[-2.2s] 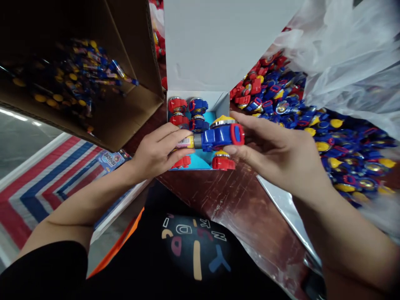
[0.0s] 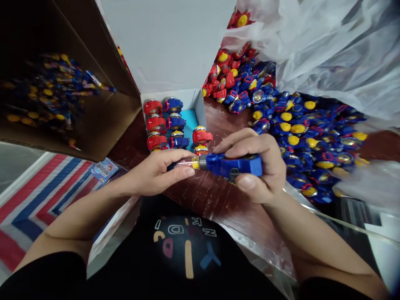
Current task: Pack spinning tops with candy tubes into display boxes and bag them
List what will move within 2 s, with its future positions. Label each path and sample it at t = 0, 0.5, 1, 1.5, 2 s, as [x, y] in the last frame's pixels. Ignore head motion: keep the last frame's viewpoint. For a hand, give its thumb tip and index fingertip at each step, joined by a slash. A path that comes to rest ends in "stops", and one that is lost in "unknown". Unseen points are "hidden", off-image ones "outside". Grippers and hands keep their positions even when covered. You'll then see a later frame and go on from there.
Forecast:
blue spinning top launcher: [233, 166] [207, 159] [199, 159] [190, 167] [176, 161]
candy tube with yellow cap: [186, 164] [169, 161] [160, 164] [174, 168] hidden
left hand: [196, 170]/[200, 164] [173, 169]/[177, 160] [165, 175]/[170, 149] [159, 170]/[169, 167] [163, 172]/[166, 157]

